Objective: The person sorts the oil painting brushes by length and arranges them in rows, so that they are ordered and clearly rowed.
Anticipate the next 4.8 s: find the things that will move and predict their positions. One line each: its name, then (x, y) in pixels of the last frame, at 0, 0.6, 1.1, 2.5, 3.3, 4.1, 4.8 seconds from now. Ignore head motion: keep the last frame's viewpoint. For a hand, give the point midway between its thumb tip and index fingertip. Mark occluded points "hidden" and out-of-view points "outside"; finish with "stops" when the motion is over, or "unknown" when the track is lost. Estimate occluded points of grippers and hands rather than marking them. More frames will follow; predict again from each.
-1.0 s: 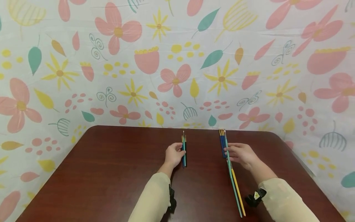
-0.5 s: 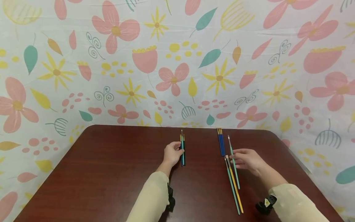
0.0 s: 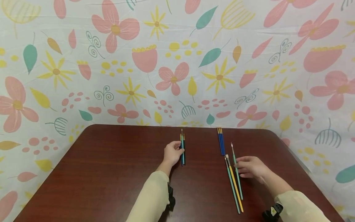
long teal paintbrush: (237, 171) (239, 181) (236, 183) (235, 171) stops
right hand: (241, 162) (243, 172) (242, 172) (229, 152) (208, 144) (199, 140) (194, 139)

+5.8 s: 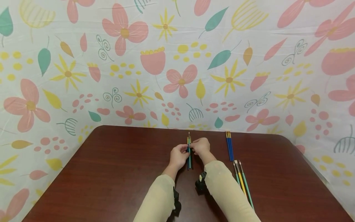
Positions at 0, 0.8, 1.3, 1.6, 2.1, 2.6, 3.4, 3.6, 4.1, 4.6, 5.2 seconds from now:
short black paintbrush: (191, 153) (198, 153) (207, 152) (212, 150) (221, 148) (232, 147) (236, 141) (235, 142) (233, 146) stops
right hand: (197, 144) (205, 143) (212, 142) (215, 143) (224, 142) (236, 139) (242, 134) (242, 135) (242, 138) (242, 137) (226, 135)

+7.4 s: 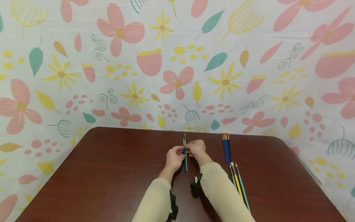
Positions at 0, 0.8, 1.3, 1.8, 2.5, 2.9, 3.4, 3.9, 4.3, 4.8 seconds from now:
long teal paintbrush: (186, 152) (186, 153) (190, 153) (197, 153) (202, 158) (204, 158) (222, 161) (239, 164) (247, 175) (246, 186)
right hand: (193, 145) (192, 146) (196, 144) (203, 144) (205, 149) (210, 148) (225, 150) (239, 152) (247, 161) (250, 172)

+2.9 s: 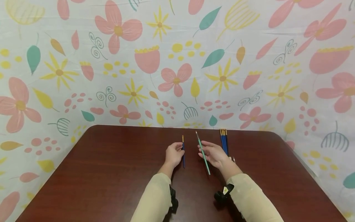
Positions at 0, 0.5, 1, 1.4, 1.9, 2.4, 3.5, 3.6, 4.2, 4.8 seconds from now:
long teal paintbrush: (203, 154) (220, 156) (236, 158) (244, 168) (244, 179) (245, 186) stops
right hand: (208, 144) (223, 145) (236, 146) (244, 155) (248, 165) (246, 172) (246, 175) stops

